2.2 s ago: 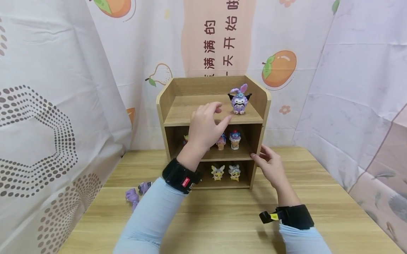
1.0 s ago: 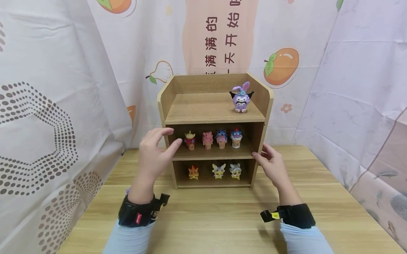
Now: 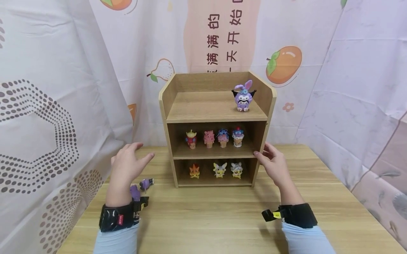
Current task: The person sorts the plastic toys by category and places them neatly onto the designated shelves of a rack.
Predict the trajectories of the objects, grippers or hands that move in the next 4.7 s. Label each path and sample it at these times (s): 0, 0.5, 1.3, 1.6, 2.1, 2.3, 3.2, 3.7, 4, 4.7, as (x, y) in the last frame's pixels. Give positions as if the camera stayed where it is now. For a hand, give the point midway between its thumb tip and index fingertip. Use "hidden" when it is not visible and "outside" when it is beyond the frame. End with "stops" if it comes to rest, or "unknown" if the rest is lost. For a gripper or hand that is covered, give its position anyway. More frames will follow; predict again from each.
small purple and black Kuromi figurine: (146, 184) (146, 184) (146, 184) (146, 184) (146, 184) (146, 184) (146, 184) (146, 183) (147, 177) (147, 168)
left hand: (150, 150) (148, 156) (148, 172) (147, 175) (145, 183) (145, 185) (147, 188) (147, 187) (147, 181) (148, 171)

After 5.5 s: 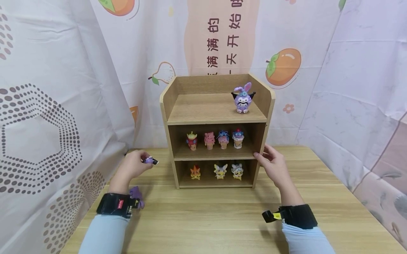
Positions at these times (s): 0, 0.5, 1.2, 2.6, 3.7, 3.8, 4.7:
small purple and black Kuromi figurine: (149, 161) (151, 157) (155, 156) (175, 160) (187, 150) (188, 147) (197, 131)
left hand: (152, 162) (154, 158) (157, 158) (177, 161) (191, 150) (192, 148) (202, 129)

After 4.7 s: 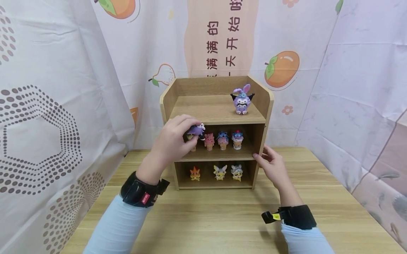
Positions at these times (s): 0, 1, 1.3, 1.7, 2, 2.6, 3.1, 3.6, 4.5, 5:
small purple and black Kuromi figurine: (196, 131) (200, 112) (201, 110) (203, 109) (208, 108) (209, 109) (210, 110) stops
left hand: (202, 130) (205, 110) (207, 108) (210, 109) (216, 108) (218, 105) (211, 101) (214, 107) (210, 110) (217, 109)

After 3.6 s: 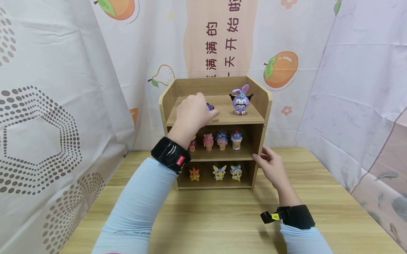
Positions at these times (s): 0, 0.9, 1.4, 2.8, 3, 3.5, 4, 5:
left hand: (213, 108) (209, 111) (216, 110) (217, 104) (213, 102) (202, 109) (179, 125) (152, 150)

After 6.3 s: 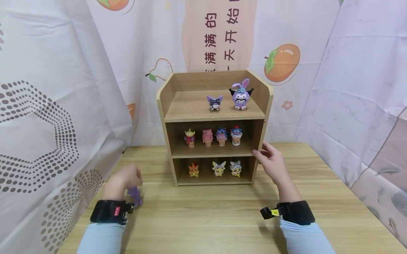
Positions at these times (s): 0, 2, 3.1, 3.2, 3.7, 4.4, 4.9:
purple long-eared bunny figurine: (134, 194) hidden (146, 178) (147, 176) (153, 173) (161, 172) (166, 163)

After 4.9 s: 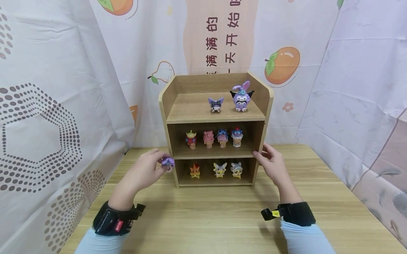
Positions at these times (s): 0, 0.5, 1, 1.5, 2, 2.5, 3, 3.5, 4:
purple long-eared bunny figurine: (168, 164) (170, 152) (173, 143) (179, 130) (184, 116) (188, 106) (192, 101) stops
left hand: (172, 164) (174, 151) (176, 142) (181, 128) (188, 112) (189, 102) (194, 96) stops

